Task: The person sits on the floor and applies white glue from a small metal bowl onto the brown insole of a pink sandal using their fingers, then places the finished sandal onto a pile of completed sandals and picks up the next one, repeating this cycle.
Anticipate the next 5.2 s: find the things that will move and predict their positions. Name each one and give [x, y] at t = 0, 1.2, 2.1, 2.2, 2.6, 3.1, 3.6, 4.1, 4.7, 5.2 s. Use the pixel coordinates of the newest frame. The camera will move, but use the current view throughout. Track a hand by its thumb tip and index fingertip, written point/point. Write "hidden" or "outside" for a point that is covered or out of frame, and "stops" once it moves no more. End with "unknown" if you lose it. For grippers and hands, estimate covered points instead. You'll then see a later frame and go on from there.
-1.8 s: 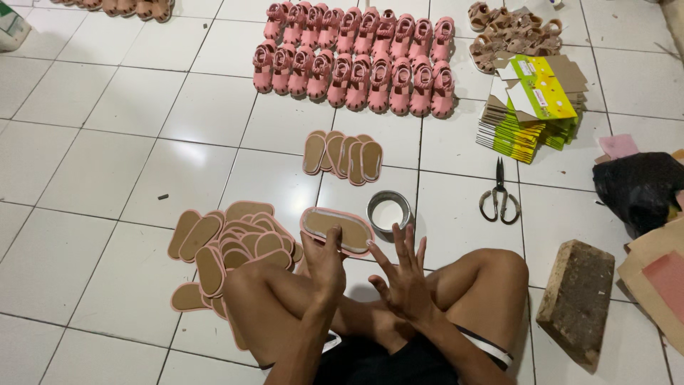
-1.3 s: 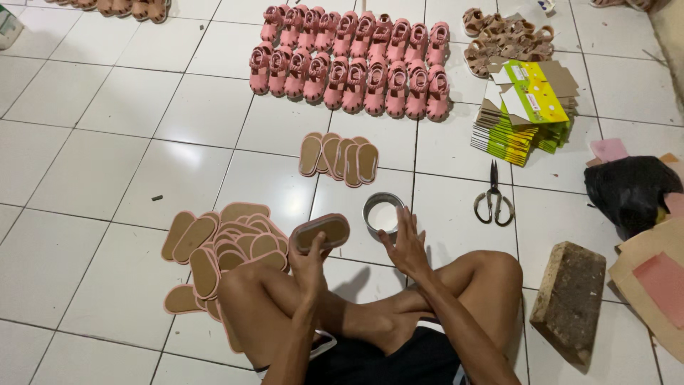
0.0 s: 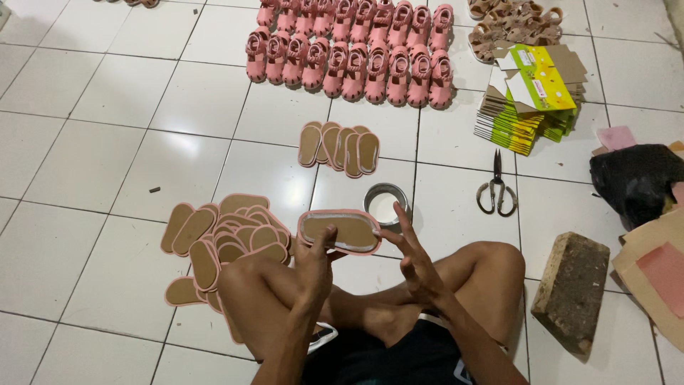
brown insole with pink rim: [340, 231] [339, 238] [353, 223] [352, 221] [325, 221] [321, 229] [336, 233] [340, 230] [364, 251] [368, 241]
left hand: [329, 228]/[329, 223] [337, 243]/[338, 237] [354, 229]/[350, 223] [353, 228]/[347, 223] [327, 226]/[316, 215] [311, 230]/[311, 228] [327, 230]/[327, 224] [329, 228]/[329, 221] [358, 256]/[354, 247] [362, 246]/[361, 233]
right hand: [407, 261]/[376, 231] [381, 222]/[396, 219] [405, 250]/[380, 227] [404, 253]/[380, 230] [389, 232]/[387, 218] [368, 215]/[383, 202] [407, 238]/[395, 204] [408, 247]/[392, 216] [402, 232]/[380, 218] [403, 236]/[387, 214]

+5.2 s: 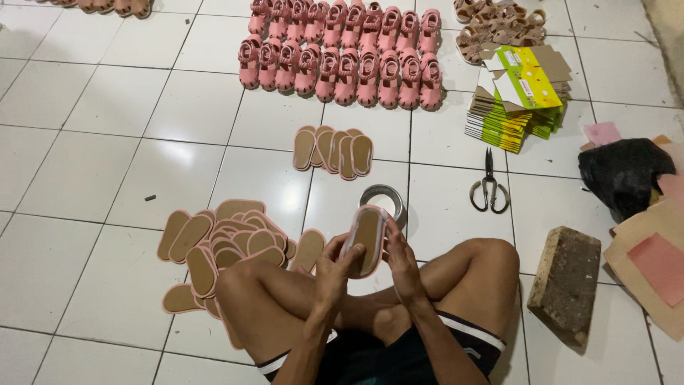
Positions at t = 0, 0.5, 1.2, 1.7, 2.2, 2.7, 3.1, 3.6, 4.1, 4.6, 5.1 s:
brown insole with pink rim: [364, 242] [355, 237] [328, 246] [334, 246] [352, 245] [345, 230] [332, 226] [366, 257] [356, 262] [358, 254] [330, 228]
left hand: [359, 246]/[357, 234] [350, 242]/[347, 233] [327, 248]/[325, 239] [332, 248]/[333, 242] [352, 245]/[354, 240] [345, 230]/[344, 226] [330, 231]/[322, 220] [356, 268]/[344, 232] [358, 266]/[360, 249] [359, 249]/[362, 244] [330, 220]/[328, 217]
right hand: [399, 235]/[382, 214] [383, 250]/[381, 220] [366, 218]/[382, 204] [373, 230]/[389, 213] [402, 242]/[376, 222] [396, 257]/[375, 234] [386, 264]/[372, 241] [380, 253]/[385, 210] [371, 263]/[366, 240] [381, 263]/[378, 234] [390, 273]/[377, 263]

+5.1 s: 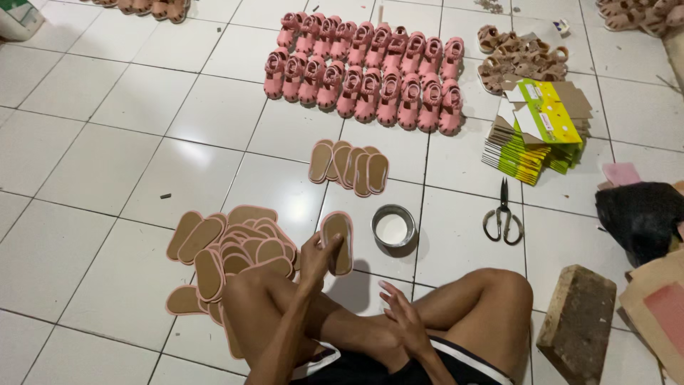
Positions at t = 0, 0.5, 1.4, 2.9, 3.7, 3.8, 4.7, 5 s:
brown insole with pink rim: [338, 243] [337, 174] stops
brown insole with pink rim: [314, 264] [314, 264] [338, 248] [350, 264] [365, 273] [371, 275] [376, 269] [368, 261]
left hand: [340, 235]/[337, 232] [319, 218]/[311, 235] [338, 245]/[328, 237] [348, 257]/[351, 260] [357, 273]/[362, 262] [363, 275]/[368, 264] [368, 269]/[373, 258] [364, 261]/[367, 252]
right hand: [395, 295]/[382, 283] [392, 294]/[391, 279] [359, 285]/[356, 272] [372, 239]/[387, 228] [421, 285]/[394, 256] [426, 286]/[396, 256] [403, 301]/[390, 260] [394, 311]/[382, 275]

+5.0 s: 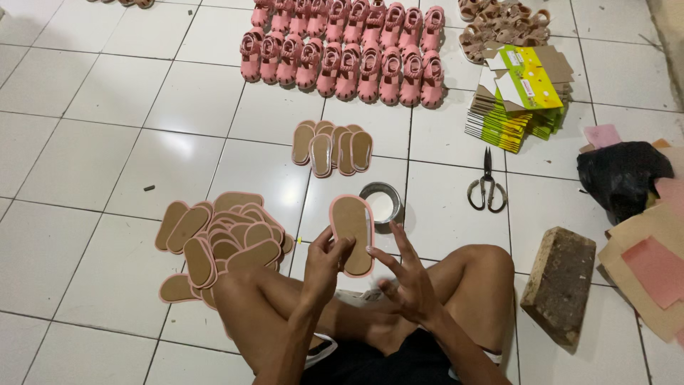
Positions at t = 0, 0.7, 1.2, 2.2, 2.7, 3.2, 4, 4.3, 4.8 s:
brown insole with pink rim: [352, 235] [314, 240] [320, 231] [335, 232] [335, 233] [352, 274] [350, 268] [343, 259] [329, 266]
left hand: [351, 237]/[355, 229] [311, 243]/[309, 239] [316, 231]/[315, 228] [330, 228]/[330, 223] [332, 240]/[333, 229] [357, 264]/[358, 249] [351, 254]/[355, 245] [342, 246]/[343, 236] [328, 267]/[328, 261]
right hand: [382, 282]/[369, 249] [362, 217]/[380, 203] [379, 223]/[389, 221] [391, 268]/[362, 238] [376, 257]/[380, 225] [373, 251]/[376, 216] [379, 255]/[366, 233] [375, 273]/[359, 255] [360, 219]/[375, 204]

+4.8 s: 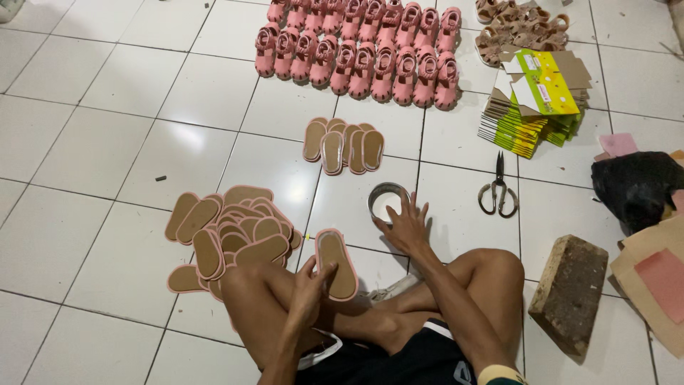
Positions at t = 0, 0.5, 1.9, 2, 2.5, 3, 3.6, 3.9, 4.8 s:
brown insole with pink rim: [336, 264] [352, 253] [355, 240] [354, 238] [323, 239] [317, 242] [340, 230] [341, 232] [321, 247]
left hand: [335, 265]/[334, 259] [352, 257]/[356, 245] [356, 244]/[358, 231] [354, 241]/[356, 231] [324, 240]/[317, 232] [319, 244]/[314, 239] [338, 234]/[331, 219] [339, 232]/[334, 226] [317, 248]/[309, 237]
right hand: [368, 219]/[384, 204] [413, 246]/[403, 207] [379, 285]/[370, 244] [378, 289]/[369, 248] [372, 225]/[394, 199] [378, 227]/[393, 219] [388, 270]/[368, 237] [386, 274]/[373, 238] [375, 220]/[392, 201]

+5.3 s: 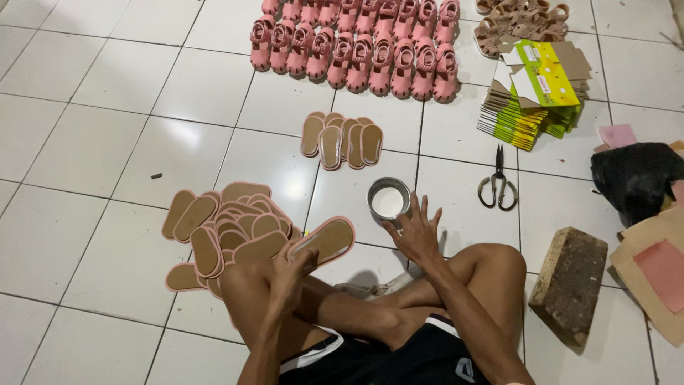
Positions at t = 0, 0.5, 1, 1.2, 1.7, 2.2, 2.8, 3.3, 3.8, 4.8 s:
brown insole with pink rim: [322, 244] [340, 243] [342, 240] [344, 240] [341, 232] [329, 257] [350, 240] [344, 223] [365, 245] [353, 232]
left hand: [310, 250]/[311, 240] [326, 248]/[329, 236] [331, 246]/[330, 233] [333, 249]/[333, 237] [335, 242]/[330, 238] [325, 260]/[323, 252] [344, 243]/[342, 234] [344, 227]/[336, 224] [349, 247]/[325, 222] [354, 230]/[352, 222]
right hand: [383, 223]/[398, 221] [401, 253]/[374, 227] [391, 272]/[377, 236] [385, 263]/[377, 226] [376, 263]/[372, 230] [371, 210]/[387, 195] [411, 234]/[378, 217] [405, 258]/[380, 232] [382, 238]/[401, 200] [388, 271]/[378, 252]

